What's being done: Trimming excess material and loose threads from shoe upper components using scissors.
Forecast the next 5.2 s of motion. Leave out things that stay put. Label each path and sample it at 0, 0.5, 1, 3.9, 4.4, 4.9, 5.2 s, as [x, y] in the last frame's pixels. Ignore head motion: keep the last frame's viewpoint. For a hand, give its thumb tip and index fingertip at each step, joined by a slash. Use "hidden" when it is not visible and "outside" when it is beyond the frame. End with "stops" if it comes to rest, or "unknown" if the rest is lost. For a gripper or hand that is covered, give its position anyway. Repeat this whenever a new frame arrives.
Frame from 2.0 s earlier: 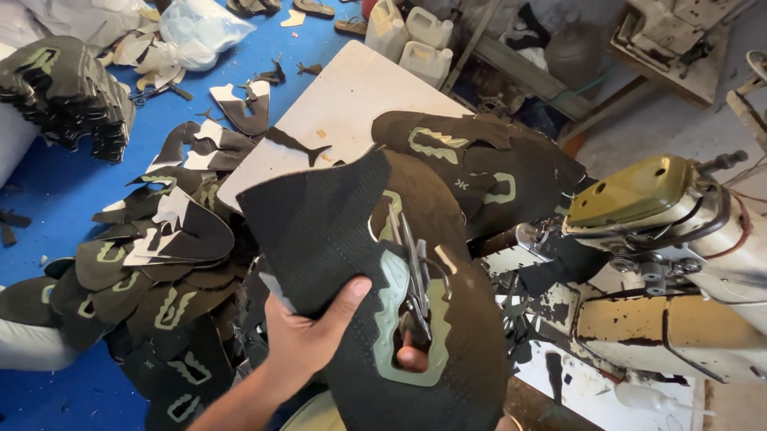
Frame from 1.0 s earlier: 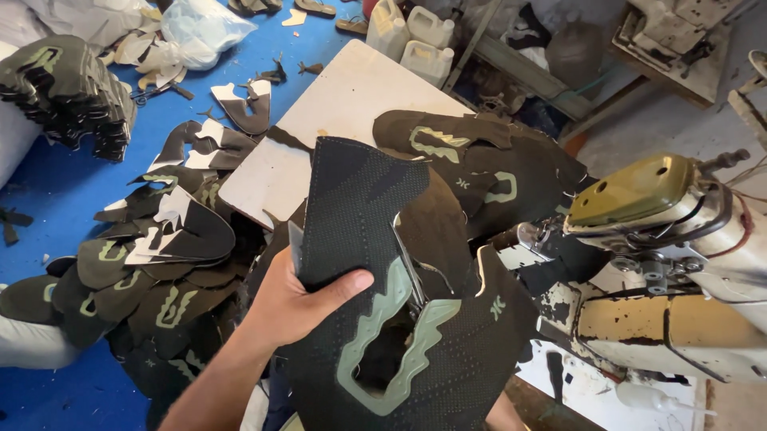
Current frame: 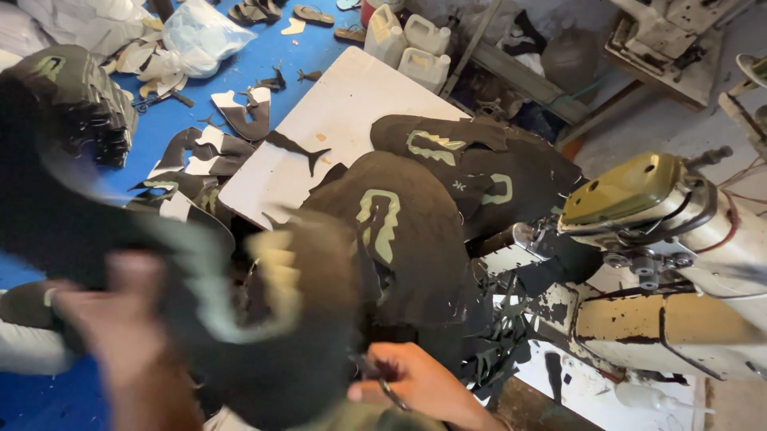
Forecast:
metal scissors: [378, 377] [415, 337] [430, 320] hidden hidden hidden [418, 316]
black shoe upper with green trim: [204, 299] [189, 294] [174, 288] stops
black shoe upper with green trim: [395, 233] [395, 233] [429, 196] [352, 225] [343, 216] [332, 216] [357, 229]
left hand: [212, 263]/[180, 230] [261, 230]/[249, 218] [351, 261]/[345, 221] [370, 306]/[368, 281] [351, 283]/[352, 261] [347, 285]/[345, 261] [357, 292]/[354, 270]
right hand: [369, 392]/[377, 387] [431, 393]/[437, 386] [429, 369]/[432, 361] unknown

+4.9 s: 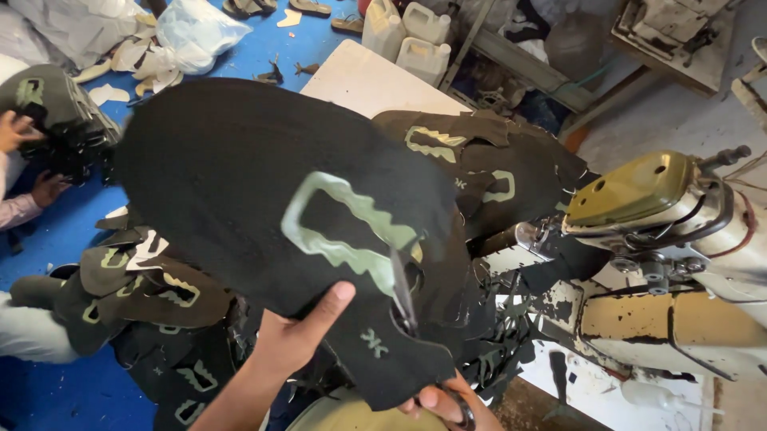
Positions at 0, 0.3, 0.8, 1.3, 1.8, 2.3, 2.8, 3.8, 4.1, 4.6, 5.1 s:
metal scissors: hidden [421, 317] [413, 330] [407, 341] [408, 342] [404, 346] [415, 332] [409, 343] [413, 338] [420, 338] [421, 322]
black shoe upper with green trim: [330, 221] [356, 233] [359, 235] [358, 242] [378, 267] [386, 273] [377, 261] [385, 281] [385, 281] [383, 282] [370, 282]
left hand: [346, 291]/[345, 265] [357, 297]/[354, 274] [332, 283]/[330, 249] [323, 283]/[323, 238] [348, 303]/[353, 269] [350, 304]/[354, 266] [352, 296]/[352, 264] [352, 313]/[362, 275] [357, 315]/[366, 276] [358, 304]/[354, 257] [364, 313]/[354, 255]

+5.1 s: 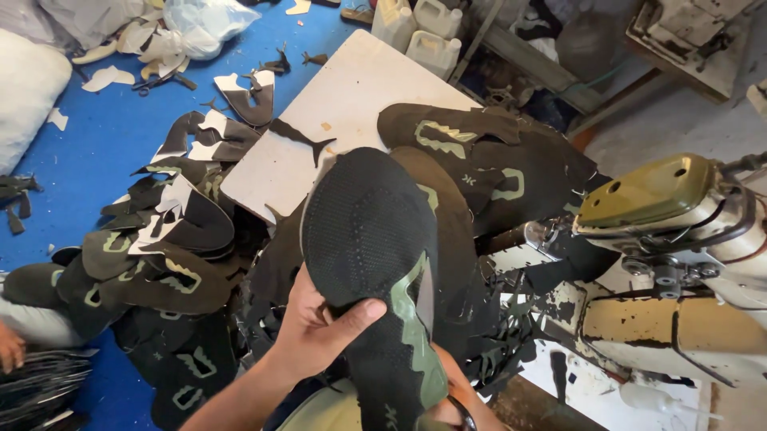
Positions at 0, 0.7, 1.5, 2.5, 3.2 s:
metal scissors: [428, 317] [426, 334] [432, 324] [429, 287] [432, 289]
black shoe upper with green trim: [381, 275] [392, 283] [395, 276] [412, 274] [413, 289]
left hand: [374, 306]/[365, 248] [374, 291]/[374, 239] [381, 289]/[381, 254] [370, 288]/[376, 225] [390, 325]/[385, 276]
right hand: [408, 387]/[386, 338] [420, 385]/[398, 338] [429, 371]/[407, 319] [460, 336]/[444, 304] [447, 364]/[431, 329]

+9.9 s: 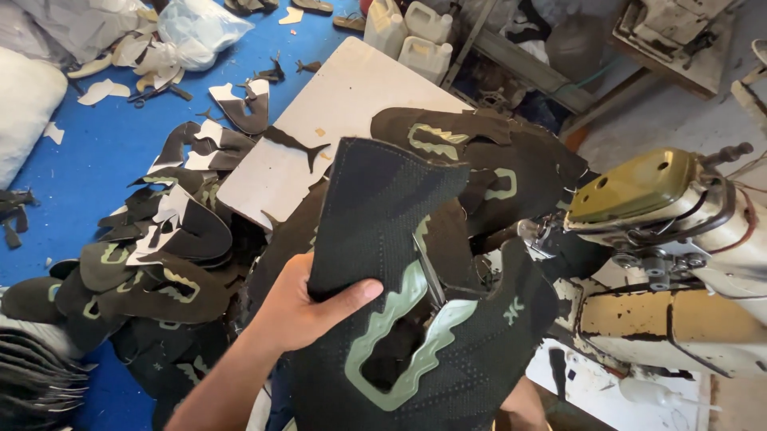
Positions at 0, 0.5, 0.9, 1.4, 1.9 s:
metal scissors: hidden [418, 270] [398, 300] [443, 309] [501, 324]
black shoe upper with green trim: [389, 311] [376, 307] [133, 284] [142, 246] [142, 246]
black shoe upper with green trim: [446, 239] [446, 239] [446, 239] [446, 239] [421, 232]
left hand: [370, 288]/[369, 282] [359, 281]/[360, 273] [64, 238]/[41, 209] [199, 245]/[172, 241] [386, 245]/[360, 177]

